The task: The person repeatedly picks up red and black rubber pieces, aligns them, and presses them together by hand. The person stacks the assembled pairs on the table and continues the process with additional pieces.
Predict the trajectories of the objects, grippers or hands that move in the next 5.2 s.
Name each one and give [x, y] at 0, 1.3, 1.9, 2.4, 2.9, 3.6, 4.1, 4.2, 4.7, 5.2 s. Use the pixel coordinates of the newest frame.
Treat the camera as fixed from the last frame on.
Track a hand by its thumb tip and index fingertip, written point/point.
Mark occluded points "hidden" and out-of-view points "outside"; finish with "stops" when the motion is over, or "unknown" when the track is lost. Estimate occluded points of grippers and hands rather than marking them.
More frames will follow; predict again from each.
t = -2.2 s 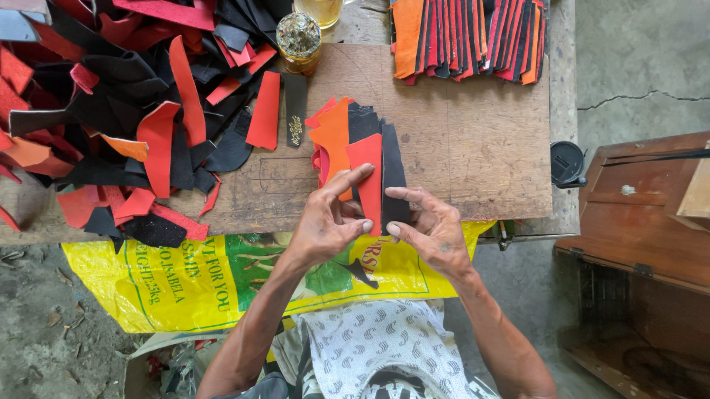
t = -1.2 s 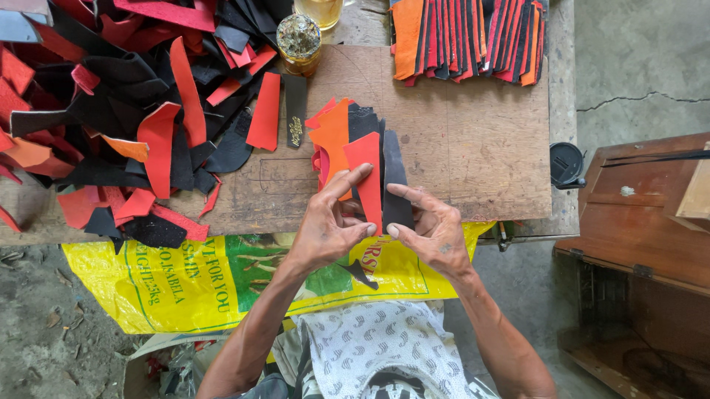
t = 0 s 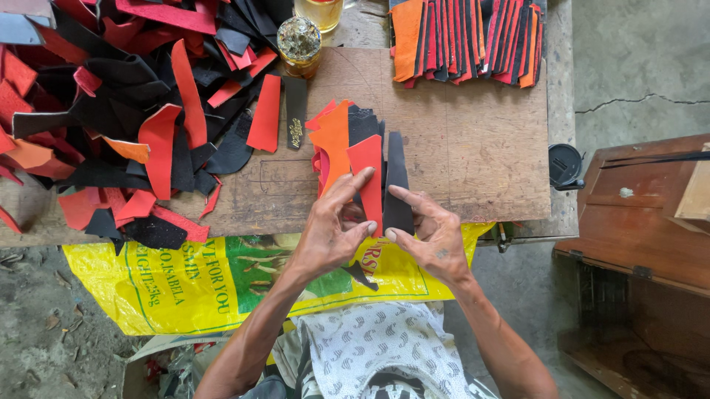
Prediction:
red tapered rubber piece: [369, 180] [372, 184] [373, 190] [372, 191] [375, 187] [372, 189] [373, 190] [372, 189] [372, 199] [371, 200]
black tapered rubber strip: [397, 185] [399, 188] [401, 194] [398, 193] [402, 191] [400, 191] [400, 197] stops
left hand: [371, 228]/[370, 167] [382, 228]/[375, 171] [374, 223]/[376, 181] [378, 223]/[374, 180] [381, 207]/[382, 172] [380, 213]/[379, 176] [382, 214]/[380, 165] [382, 214]/[380, 165] [379, 211]/[379, 174] [382, 213]/[378, 174]
right hand: [388, 233]/[393, 188] [394, 229]/[396, 194] [397, 227]/[398, 191] [392, 227]/[395, 195] [400, 214]/[400, 179] [394, 217]/[397, 184] stops

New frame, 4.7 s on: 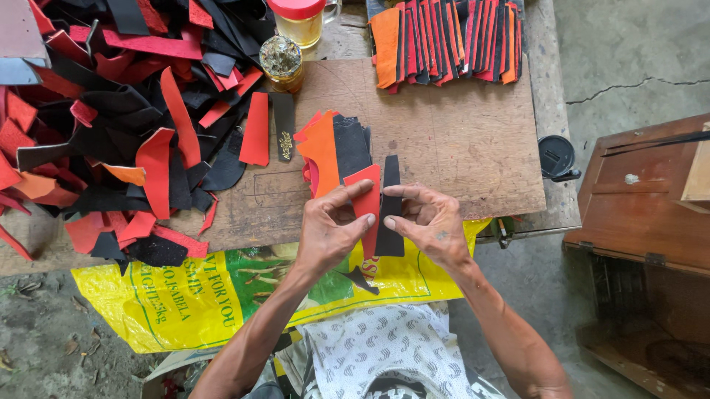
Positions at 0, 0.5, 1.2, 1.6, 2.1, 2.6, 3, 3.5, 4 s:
red tapered rubber piece: [365, 206] [364, 207] [364, 211] [364, 213] [367, 218] [366, 218] [366, 217] [369, 221] [369, 227]
black tapered rubber strip: [390, 206] [390, 207] [389, 213] [387, 217] [388, 223] [389, 222] [388, 222] [388, 228] [391, 233]
right hand: [388, 221]/[386, 191] [384, 224]/[384, 193] [390, 217]/[387, 191] [387, 219]/[386, 195] [393, 213]/[391, 186] [389, 213]/[388, 186] [388, 215]/[387, 189] [400, 211]/[398, 186] [397, 212]/[396, 189]

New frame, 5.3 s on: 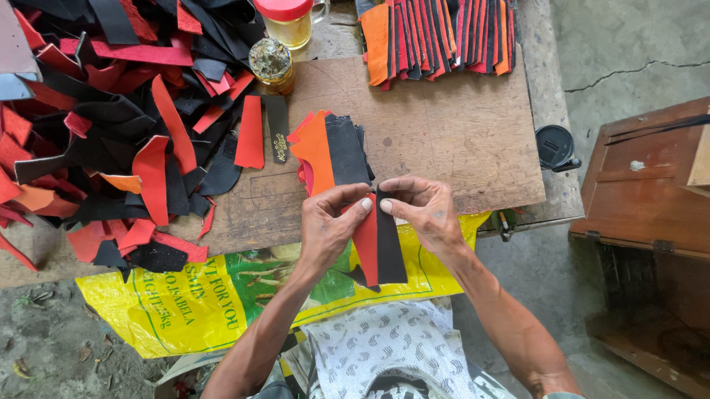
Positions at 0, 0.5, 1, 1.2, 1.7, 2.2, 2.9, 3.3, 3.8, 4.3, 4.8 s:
red tapered rubber piece: [364, 233] [360, 232] [359, 231] [359, 230] [365, 229] [364, 233] [358, 225] [354, 218] [354, 219] [354, 217] [345, 219]
black tapered rubber strip: [388, 236] [383, 235] [381, 235] [380, 232] [388, 230] [386, 230] [379, 226] [377, 219] [377, 223] [375, 223] [368, 224]
left hand: [367, 203]/[368, 189] [364, 202]/[363, 190] [365, 202]/[365, 193] [366, 204]/[366, 194] [368, 207]/[362, 193] [370, 208]/[363, 198] [363, 200]/[364, 203] [355, 192]/[360, 196] [348, 207]/[353, 207] [345, 228]/[353, 219] [334, 232]/[344, 227]
right hand: [386, 206]/[384, 187] [386, 207]/[386, 189] [384, 209]/[383, 191] [383, 209]/[383, 192] [381, 201]/[385, 174] [380, 203]/[387, 176] [379, 202]/[371, 200] [373, 204]/[361, 198] [368, 220]/[355, 213] [361, 232]/[347, 219] [355, 245]/[341, 229]

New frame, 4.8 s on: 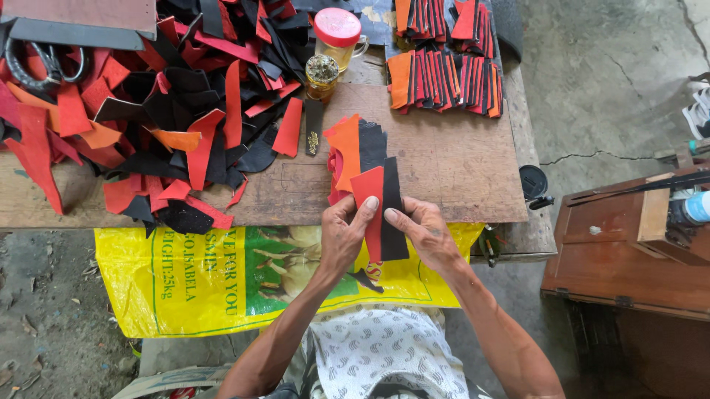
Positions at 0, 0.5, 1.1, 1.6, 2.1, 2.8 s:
red tapered rubber piece: [369, 208] [369, 208] [364, 189] [363, 160] [340, 196] [340, 196]
black tapered rubber strip: [393, 211] [390, 209] [388, 189] [386, 166] [367, 191] [367, 191]
left hand: [374, 200]/[380, 200] [371, 201]/[372, 212] [374, 191]/[376, 195] [378, 162]/[367, 144] [394, 130]/[390, 96] [409, 109]/[411, 104]
right hand: [389, 215]/[376, 204] [383, 225]/[372, 221] [378, 218]/[379, 229] [392, 206]/[384, 210] [441, 147]/[440, 140] [429, 114]/[425, 106]

